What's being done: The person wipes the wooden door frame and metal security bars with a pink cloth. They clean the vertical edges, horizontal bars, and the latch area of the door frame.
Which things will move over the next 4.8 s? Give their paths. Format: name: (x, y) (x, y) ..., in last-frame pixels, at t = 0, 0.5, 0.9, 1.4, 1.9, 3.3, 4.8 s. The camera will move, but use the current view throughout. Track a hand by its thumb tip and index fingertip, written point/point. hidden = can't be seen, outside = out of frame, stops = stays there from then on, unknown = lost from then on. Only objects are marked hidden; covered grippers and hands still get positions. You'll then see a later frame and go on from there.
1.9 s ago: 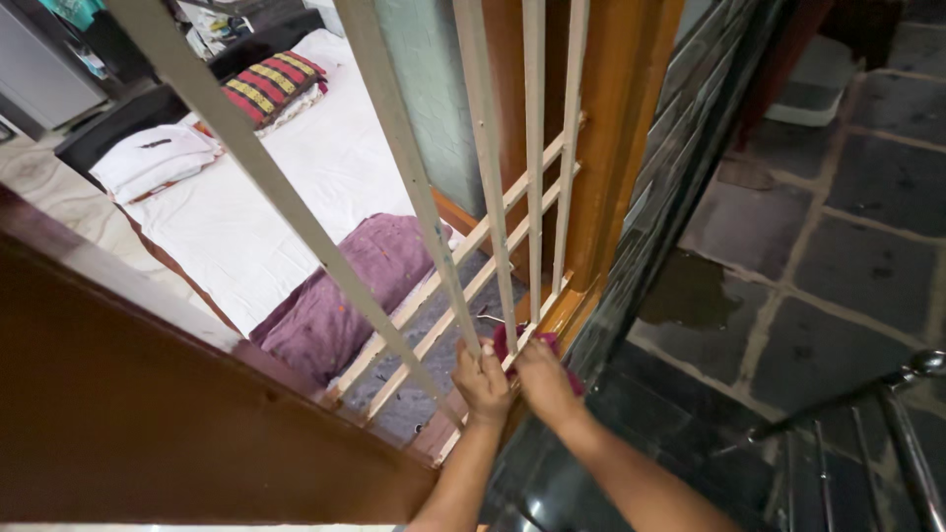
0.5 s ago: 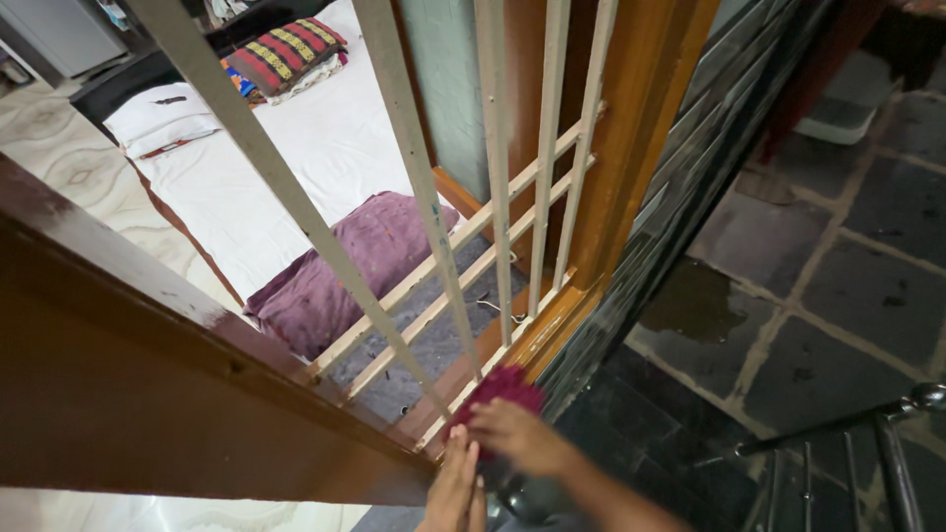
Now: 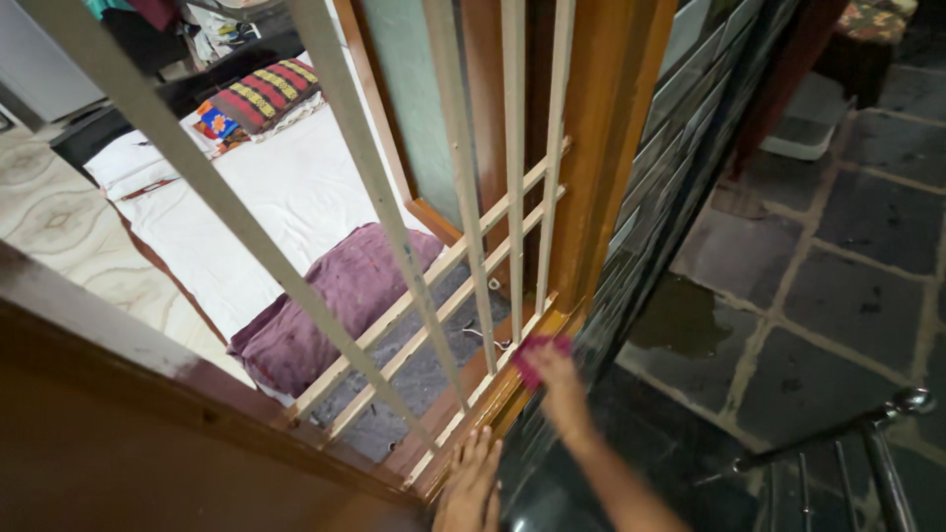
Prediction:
pink cloth: (541, 358) (566, 390) (559, 338) (556, 337) (605, 320) (597, 265) (605, 157)
left hand: (493, 486)/(496, 440) (513, 446)/(527, 418) (528, 409)/(544, 381) (536, 405)/(542, 379) (544, 399)/(556, 389) (527, 301)/(520, 286) (530, 298)/(519, 283)
right hand: (553, 388)/(526, 352) (574, 382)/(571, 352) (549, 359)/(542, 337) (554, 349)/(543, 327) (615, 316)/(618, 274) (585, 290)/(556, 265) (590, 208)/(576, 150)

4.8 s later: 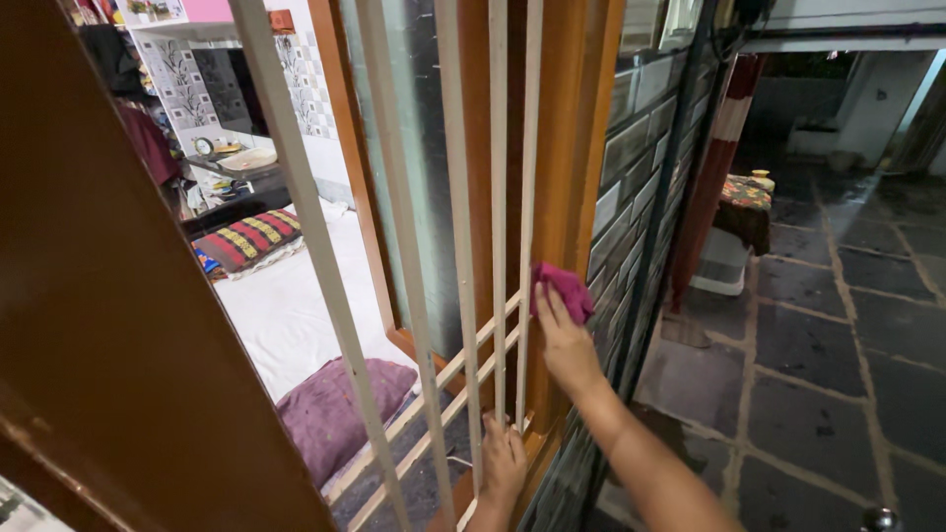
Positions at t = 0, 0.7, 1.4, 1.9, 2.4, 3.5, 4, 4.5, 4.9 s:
pink cloth: (562, 293) (557, 306) (555, 319) (561, 192) (559, 206) (568, 109) outside outside outside
left hand: (511, 429)/(498, 414) (509, 425)/(498, 415) (500, 417)/(480, 401) (554, 351)/(514, 309) (546, 298)/(494, 249) (562, 308)/(513, 247) stops
right hand: (556, 336)/(537, 288) (559, 335)/(534, 307) (545, 345)/(525, 314) (555, 230)/(527, 197) (549, 244)/(533, 243) (572, 152)/(545, 150) (571, 40)/(541, 16) outside (575, 52)/(561, 1)

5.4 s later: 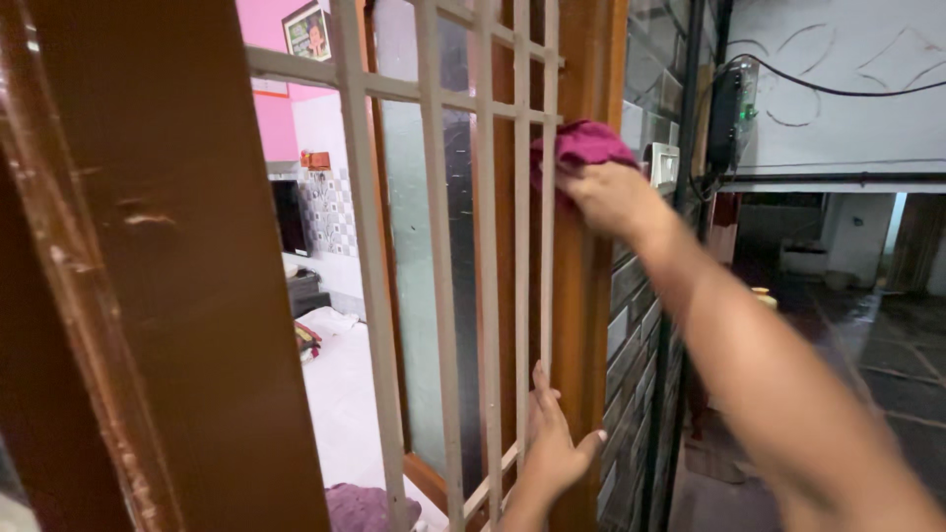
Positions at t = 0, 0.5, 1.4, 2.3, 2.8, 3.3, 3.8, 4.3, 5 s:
pink cloth: (587, 151) (586, 278) (597, 252) (607, 457) (605, 530) outside outside outside outside
left hand: (597, 435)/(531, 362) (612, 450)/(535, 369) (573, 459)/(526, 374) (587, 451)/(538, 379) (592, 456)/(549, 378) (599, 449)/(558, 373) (600, 441)/(563, 371) outside outside
right hand: (586, 194)/(555, 175) (593, 314)/(551, 304) (562, 277)/(606, 225) (566, 485)/(592, 445) outside/(604, 523) outside outside outside outside

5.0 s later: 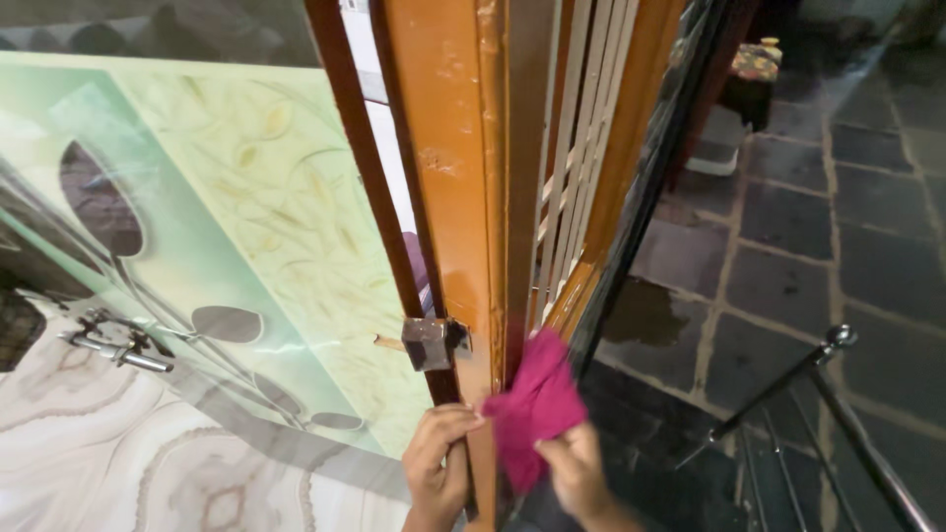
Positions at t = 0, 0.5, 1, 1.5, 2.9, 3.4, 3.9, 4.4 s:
pink cloth: (535, 406) (496, 356) (508, 410) (542, 315) (494, 292) (518, 326) (484, 342) (482, 323)
hinged door stopper latch: (432, 343) (432, 343) (432, 343) (432, 343) (424, 311) (428, 308) (448, 303) (451, 303)
left hand: (457, 434)/(475, 421) (419, 421)/(430, 411) (427, 426)/(440, 416) (490, 402)/(480, 365) (418, 333)/(416, 283) (416, 329)/(415, 284) (437, 326)/(440, 299) (445, 320)/(446, 308)
right hand: (540, 442)/(529, 400) (476, 376)/(466, 354) (490, 436)/(484, 426) (541, 327)/(538, 292) (489, 316)/(475, 292) (521, 345)/(510, 314) (490, 374)/(472, 339) (473, 342)/(474, 299)

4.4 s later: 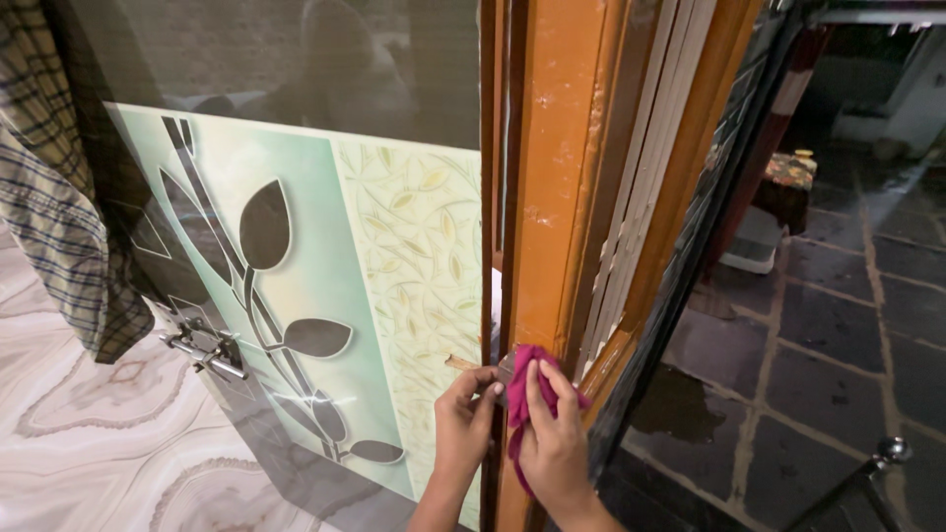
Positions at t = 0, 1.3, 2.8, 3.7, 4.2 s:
pink cloth: (535, 392) (517, 410) (575, 165) outside outside
left hand: (499, 385)/(500, 373) (468, 391)/(480, 374) (478, 255)/(471, 224) (550, 15)/outside (584, 8)/outside
right hand: (524, 410)/(531, 367) (506, 448)/(489, 412) (541, 221)/(527, 205) outside outside

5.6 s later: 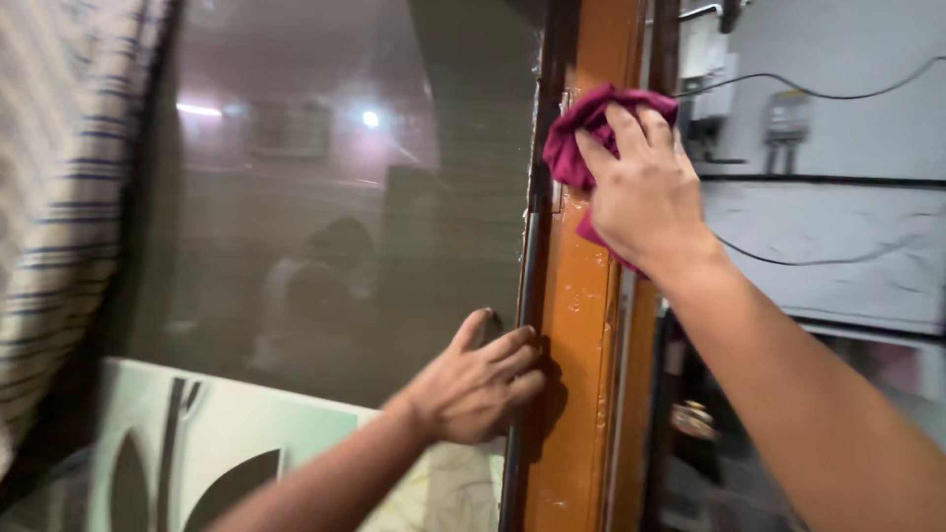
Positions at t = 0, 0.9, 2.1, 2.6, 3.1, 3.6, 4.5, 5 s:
pink cloth: (606, 148) (646, 160) (683, 45) (641, 155) (632, 170) (628, 488) (654, 480) outside
left hand: (519, 402)/(531, 373) (512, 425)/(546, 383) (576, 350)/(585, 307) (559, 351)/(571, 312) (545, 355)/(563, 321) (527, 386)/(553, 367) outside outside
right hand: (587, 183)/(580, 134) (619, 185)/(617, 142) (647, 61)/(651, 23) (618, 183)/(610, 134) (611, 213)/(605, 152) outside/(593, 480) (612, 503)/(643, 446) outside

